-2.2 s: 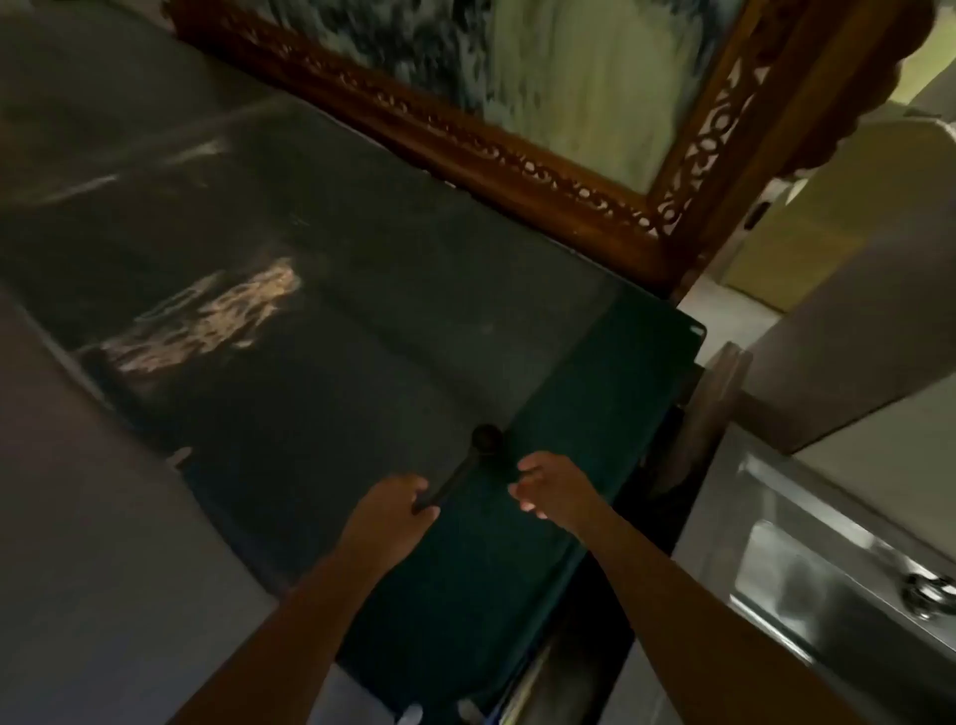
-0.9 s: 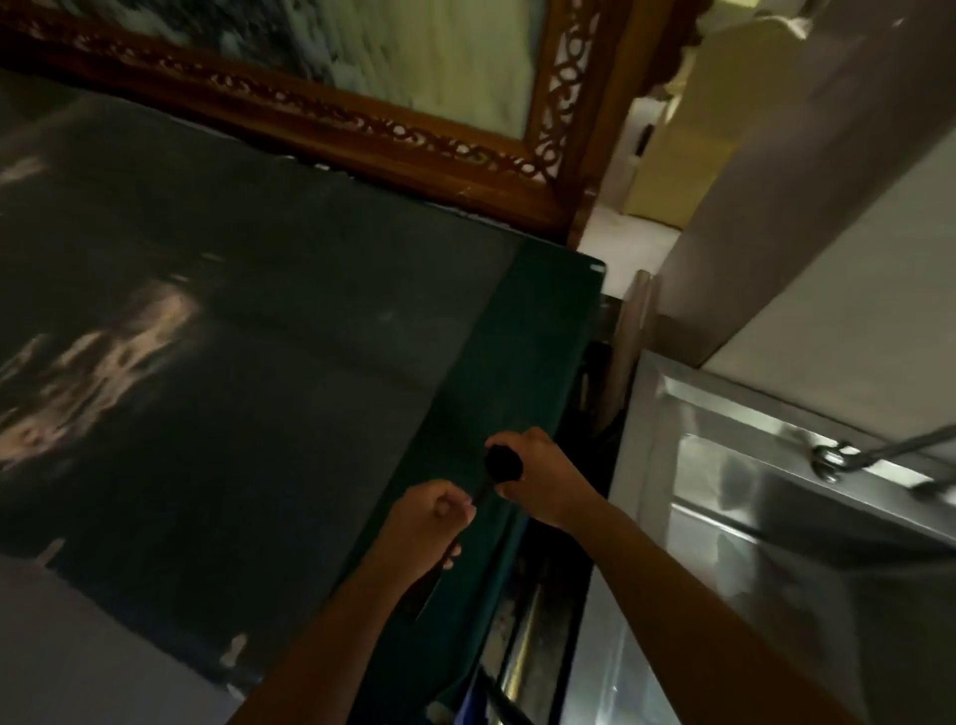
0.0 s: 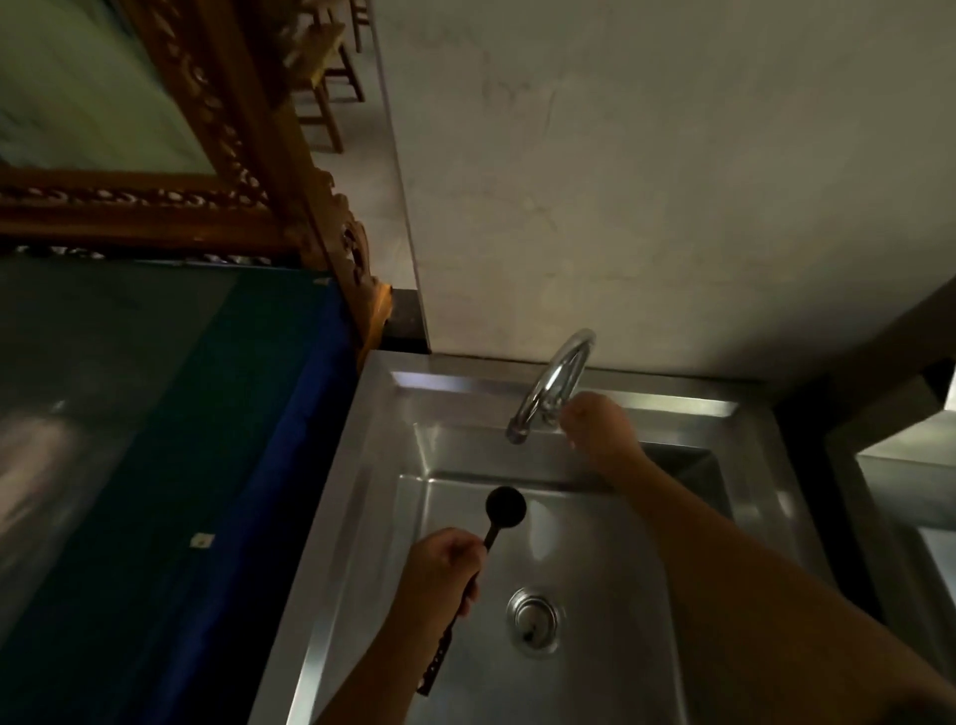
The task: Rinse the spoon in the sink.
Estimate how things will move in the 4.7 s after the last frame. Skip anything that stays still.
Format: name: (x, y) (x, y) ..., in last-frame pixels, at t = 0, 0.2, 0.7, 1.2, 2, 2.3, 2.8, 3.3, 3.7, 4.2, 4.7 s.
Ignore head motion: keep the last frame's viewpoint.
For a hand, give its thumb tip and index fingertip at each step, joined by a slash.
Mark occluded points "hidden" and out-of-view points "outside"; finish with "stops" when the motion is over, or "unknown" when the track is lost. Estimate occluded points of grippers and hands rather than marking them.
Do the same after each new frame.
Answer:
black long-handled spoon: (472, 570) (485, 544) (482, 526) (485, 520) (488, 515) (490, 506) (497, 506) (505, 459) (524, 435) (534, 429) (521, 442)
chrome faucet handle: (557, 410) (557, 399) (550, 391) (548, 387) (541, 403) (541, 403) (541, 403) hidden hidden hidden hidden
left hand: (475, 556)/(481, 563) (486, 531)/(491, 538) (486, 510)/(490, 515) (489, 501)/(493, 506) (484, 500)/(497, 494) (495, 514)/(501, 494) (487, 516)/(502, 503) (505, 473)/(513, 463) (531, 439)/(533, 444) (518, 447)/(524, 456) (476, 498)/(491, 485)
right hand: (563, 418)/(561, 423) (540, 400)/(572, 390) (544, 389)/(551, 387) (545, 383)/(551, 386) (522, 448)/(499, 450) (512, 447)/(498, 440) (523, 448)/(506, 442) (528, 424)/(517, 408) (549, 404)/(559, 395) (560, 393)/(564, 388) (558, 400)/(557, 388)

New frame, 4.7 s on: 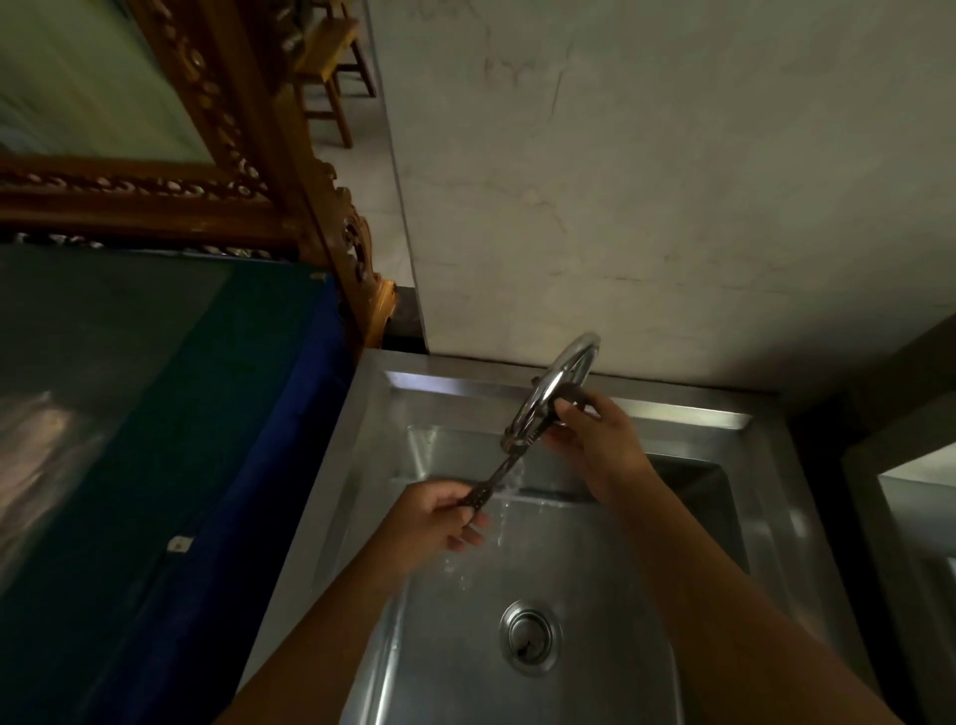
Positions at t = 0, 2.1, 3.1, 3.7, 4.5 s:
black long-handled spoon: (518, 451) (482, 509) (470, 570) (505, 609) (546, 670)
left hand: (468, 509)/(485, 496) (469, 525)/(477, 538) (446, 589)/(456, 589) (482, 626)/(491, 621) (516, 700)/(525, 696)
right hand: (559, 408)/(559, 395) (524, 415)/(531, 382) (546, 510)/(523, 509) (598, 532)/(569, 537) (637, 598)/(610, 607)

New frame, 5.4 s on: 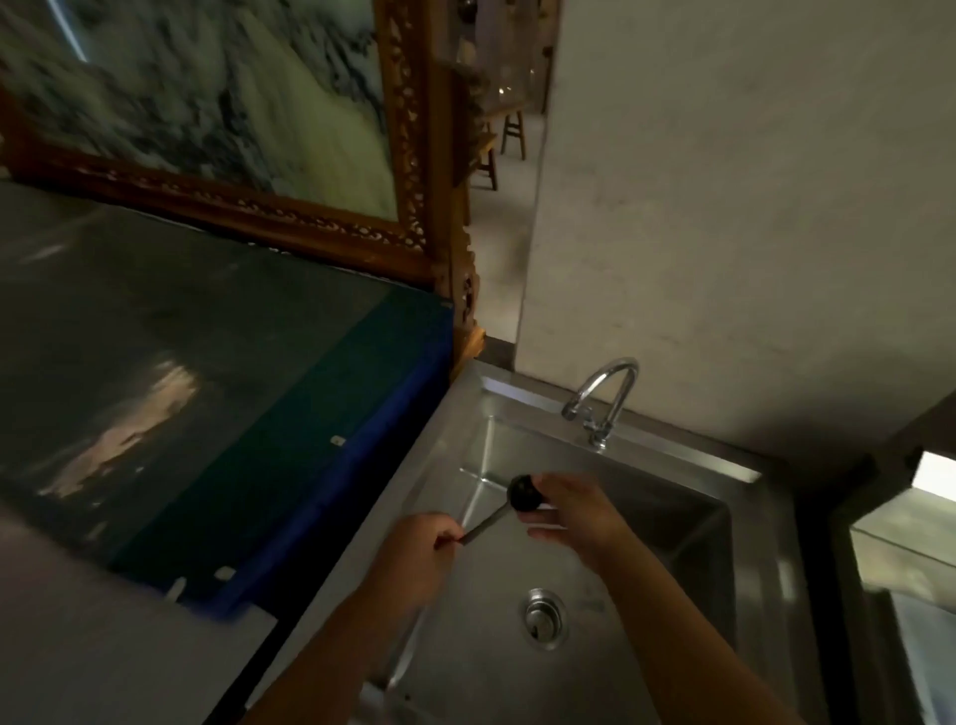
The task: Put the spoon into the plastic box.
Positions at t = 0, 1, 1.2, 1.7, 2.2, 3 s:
black long-handled spoon: (476, 531) outside outside outside outside outside
left hand: (456, 546)/(466, 552) outside outside unknown
right hand: (537, 481)/(526, 485) outside outside outside outside outside

